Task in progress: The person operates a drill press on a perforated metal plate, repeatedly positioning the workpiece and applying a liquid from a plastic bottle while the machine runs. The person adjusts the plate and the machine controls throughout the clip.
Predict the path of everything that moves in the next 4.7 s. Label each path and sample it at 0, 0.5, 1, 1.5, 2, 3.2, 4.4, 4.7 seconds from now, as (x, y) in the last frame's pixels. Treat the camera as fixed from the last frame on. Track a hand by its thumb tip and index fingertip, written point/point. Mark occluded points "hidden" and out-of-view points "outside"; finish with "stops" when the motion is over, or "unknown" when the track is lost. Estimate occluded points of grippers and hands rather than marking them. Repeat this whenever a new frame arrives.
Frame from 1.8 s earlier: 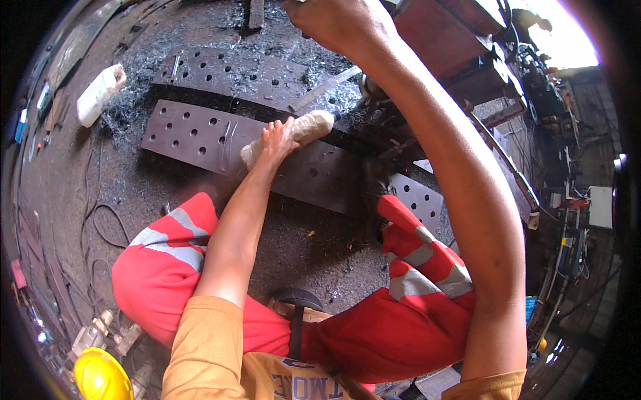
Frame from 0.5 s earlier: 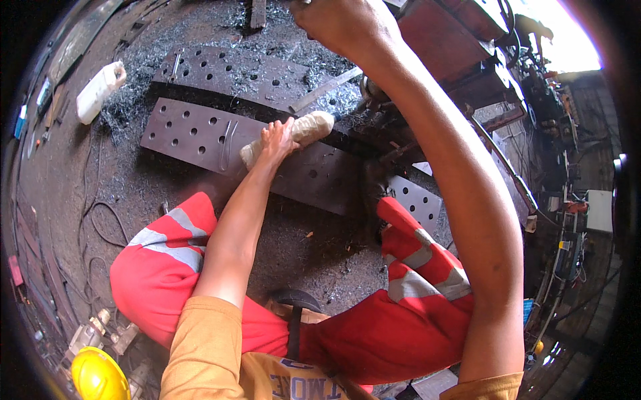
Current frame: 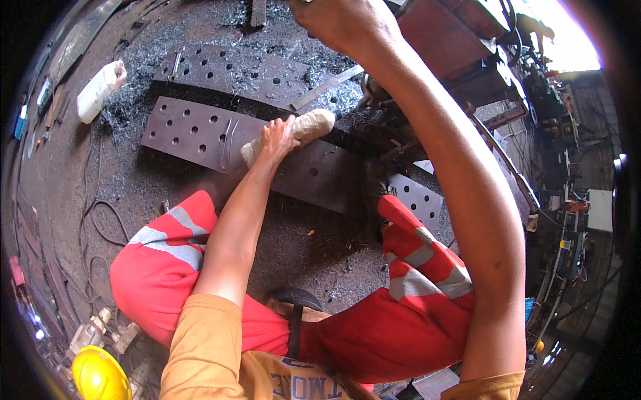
plastic bottle with blue cap: (299, 131) (299, 131) (300, 131) (300, 131) (299, 130) (296, 135) (288, 148) (288, 148)
left hand: (297, 144)/(291, 121) (297, 145)/(292, 121) (298, 144)/(291, 119) (298, 145)/(291, 120) (297, 145)/(291, 120) (300, 98)/(283, 86) (263, 137)/(269, 130) (262, 137)/(255, 136)
right hand: outside/(314, 3) outside/(312, 5) (314, 1)/(319, 7) (315, 3)/(319, 9) (312, 2)/(316, 8) outside/(303, 0) (283, 19)/(284, 23) (286, 9)/(293, 17)

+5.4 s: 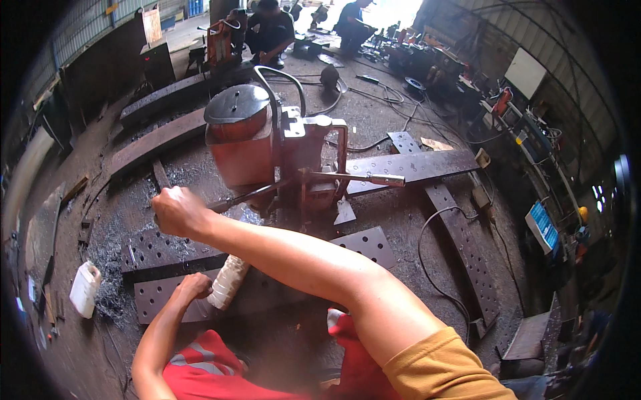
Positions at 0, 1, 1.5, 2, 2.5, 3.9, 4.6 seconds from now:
left hand: (209, 289)/(206, 289) (209, 291)/(207, 290) (208, 293)/(205, 292) (206, 292)/(210, 291) (201, 293)/(213, 289) (214, 300)/(215, 296) (212, 288)/(211, 288)
right hand: (162, 214)/(169, 214) (164, 214)/(170, 214) (162, 215)/(167, 215) (166, 216)/(169, 215) (165, 217)/(167, 217) (165, 209)/(167, 203) (185, 224)/(193, 212)

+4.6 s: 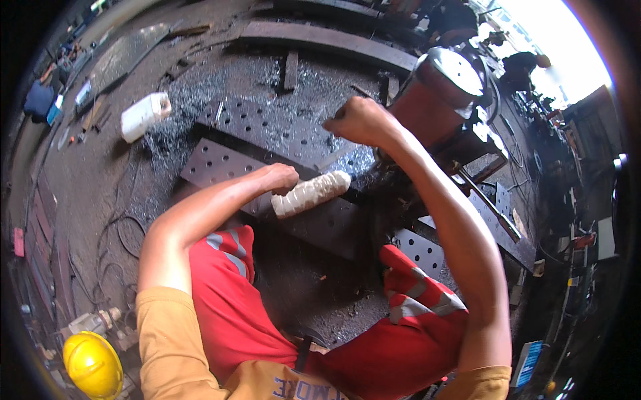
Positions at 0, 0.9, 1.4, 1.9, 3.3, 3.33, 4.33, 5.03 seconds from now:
plastic bottle with blue cap: (311, 194) (311, 194) (311, 194) (311, 194) (322, 176) (319, 173) (297, 198) (297, 198)
three-spoke drill feed handle with pipe extension: (456, 168) (442, 165) (445, 168) (452, 180) (436, 205) stops
left hand: (280, 191)/(279, 190) (340, 195)/(346, 189) (385, 144)/(388, 153) (380, 132)/(389, 144) (323, 196)/(311, 160) (321, 194)/(306, 159) (308, 161)/(305, 158) (312, 160)/(311, 151)
right hand: (332, 120)/(342, 117) (415, 229)/(411, 224) (425, 226)/(424, 219) (514, 229)/(519, 216) (494, 232)/(482, 249) (493, 231)/(481, 248) (492, 230)/(482, 245) (492, 230)/(481, 243)

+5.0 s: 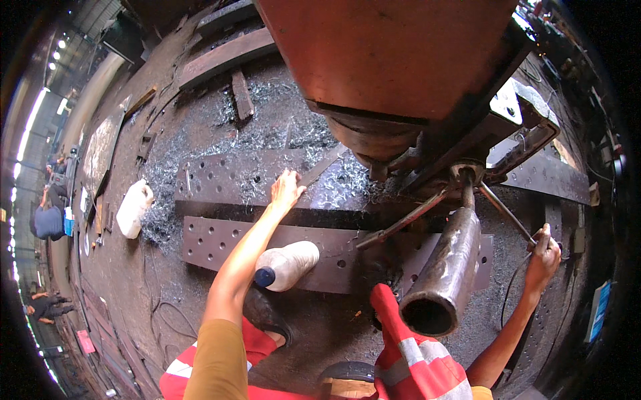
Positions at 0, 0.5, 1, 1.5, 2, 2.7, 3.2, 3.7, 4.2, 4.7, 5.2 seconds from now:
flat metal strip: (322, 166) (322, 166) (339, 192) (316, 192) (335, 207) (309, 175) (303, 176) (301, 207) stops
three-spoke drill feed handle with pipe extension: (468, 175) (466, 174) (466, 175) (465, 175) (467, 177) (462, 173) (465, 174) (474, 173) (464, 176) (448, 181) (445, 176)
thin bent wire tongs: (253, 251) (253, 251) (253, 251) (253, 251) (253, 251) (253, 251) (253, 251) (253, 251) (268, 212) hidden hidden
left hand: (304, 189)/(298, 180) (305, 186)/(305, 171) (299, 212)/(311, 199) (260, 212)/(273, 200) (290, 222)/(302, 213) (283, 199)/(286, 188) (279, 213)/(278, 201) (234, 236)/(226, 223) (266, 220)/(263, 214) (342, 177)/(340, 170) (343, 181)/(343, 173)

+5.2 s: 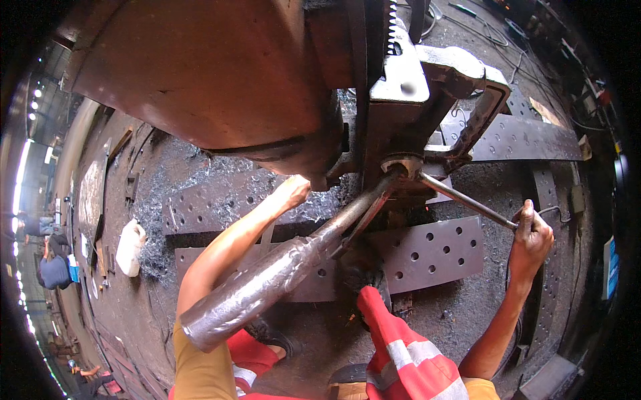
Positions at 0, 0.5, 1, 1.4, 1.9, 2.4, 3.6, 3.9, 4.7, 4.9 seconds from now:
three-spoke drill feed handle with pipe extension: (401, 169) (402, 165) (400, 166) (413, 167) (398, 175) (399, 150) (400, 187) (401, 184) (397, 190) (395, 188)
thin bent wire tongs: hidden hidden hidden (245, 179) (240, 261) (240, 303) stops
left hand: (310, 191)/(309, 183) (313, 191)/(314, 182) (301, 190)/(302, 179) (242, 199)/(236, 186) (251, 273)/(242, 266) (132, 267)/(134, 262) (278, 230)/(265, 208) (279, 227)/(267, 206) (276, 231)/(267, 201) (275, 231)/(264, 202)

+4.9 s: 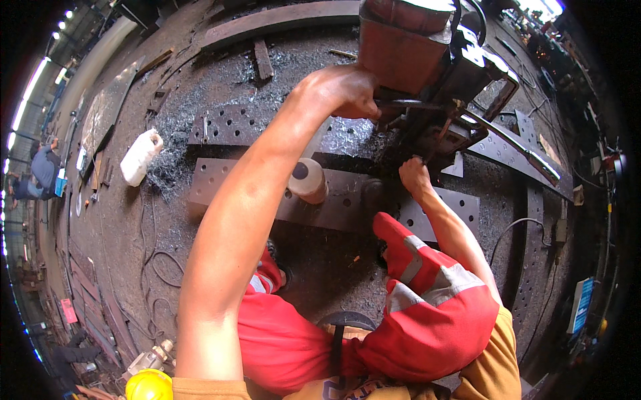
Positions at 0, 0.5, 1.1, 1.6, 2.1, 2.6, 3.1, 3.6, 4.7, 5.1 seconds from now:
three-spoke drill feed handle with pipe extension: (458, 107) (461, 108) (458, 107) (459, 108) (459, 109) (457, 108) (458, 109) (459, 108) (457, 110) (475, 113)
left hand: (376, 113)/(365, 98) (378, 113)/(372, 98) (373, 113)/(372, 97) (374, 114)/(373, 98) (378, 116)/(376, 97) (376, 118)/(375, 98) (376, 118)/(373, 98) (379, 120)/(380, 100) (370, 114)/(372, 99) (379, 118)/(386, 102)
right hand: (405, 171)/(409, 174) (407, 172)/(411, 174) (406, 171)/(410, 174) (407, 171)/(410, 173) (407, 171)/(410, 172) (408, 179)/(408, 171) (409, 180)/(410, 177) (409, 179)/(412, 176) (385, 213)/(378, 201) (335, 218)/(344, 182)

